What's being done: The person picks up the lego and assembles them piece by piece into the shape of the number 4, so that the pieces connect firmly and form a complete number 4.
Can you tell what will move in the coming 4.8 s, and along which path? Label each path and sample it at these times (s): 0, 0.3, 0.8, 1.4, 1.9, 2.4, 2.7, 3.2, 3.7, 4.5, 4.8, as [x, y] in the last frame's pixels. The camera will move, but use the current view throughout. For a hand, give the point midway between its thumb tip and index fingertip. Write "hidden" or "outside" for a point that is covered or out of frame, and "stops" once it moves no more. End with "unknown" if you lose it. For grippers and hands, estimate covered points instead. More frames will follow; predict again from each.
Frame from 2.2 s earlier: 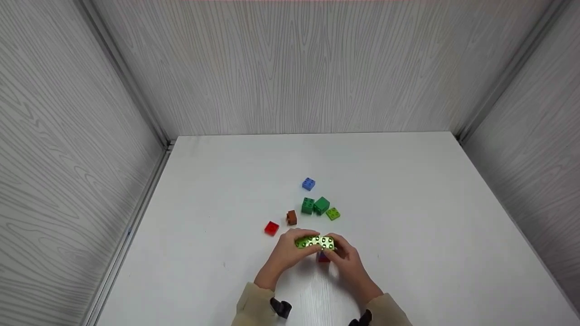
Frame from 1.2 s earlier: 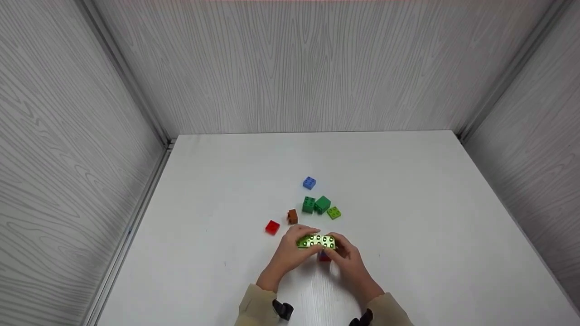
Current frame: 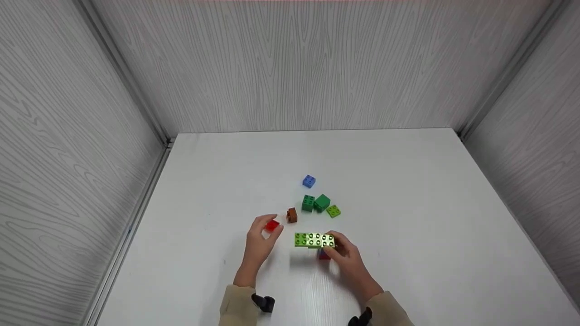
small red lego brick: [272, 225] [272, 225] [273, 225] [274, 226] [267, 227] [268, 228] [270, 230] [282, 242] [291, 242] [298, 246] [299, 254]
left hand: [277, 216] [274, 218] [273, 217] [274, 217] [270, 219] [266, 220] [268, 222] [280, 233] [290, 237] [295, 236] [297, 235]

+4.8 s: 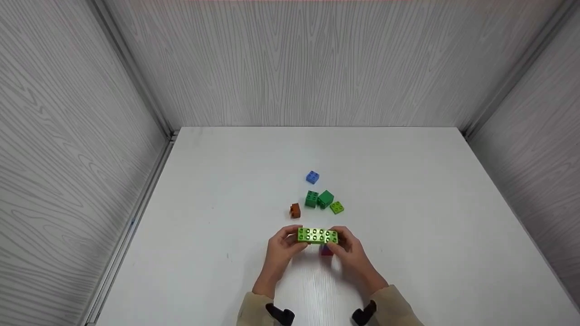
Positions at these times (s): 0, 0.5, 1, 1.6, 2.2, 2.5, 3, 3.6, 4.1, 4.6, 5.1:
small red lego brick: [303, 249] [304, 262] [304, 262] [325, 303] [319, 283] [313, 271] [309, 261] [301, 243] [303, 239] hidden hidden
left hand: [300, 230] [300, 228] [299, 239] [324, 280] [318, 267] [314, 261] [311, 258] [302, 236] [304, 230] [306, 228] [301, 222]

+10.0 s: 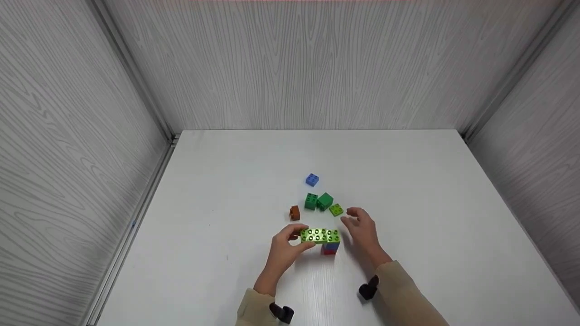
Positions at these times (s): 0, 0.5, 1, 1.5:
right hand: [340, 210] [332, 207] stops

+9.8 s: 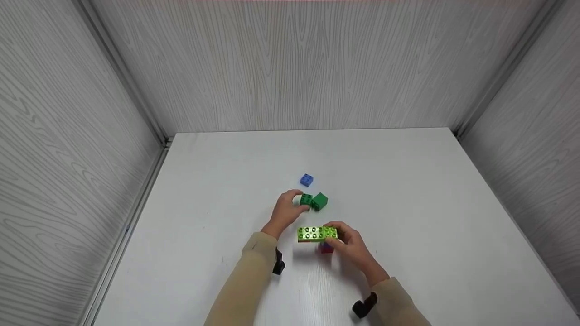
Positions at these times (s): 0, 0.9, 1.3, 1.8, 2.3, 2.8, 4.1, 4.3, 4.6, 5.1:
dark green lego brick: [305, 200] [306, 200] [306, 199] [301, 198] [296, 201] [297, 213] [303, 225] stops
left hand: [302, 195] [305, 195] [305, 195] [300, 195] [295, 197] [297, 208] [303, 220] [303, 219] stops

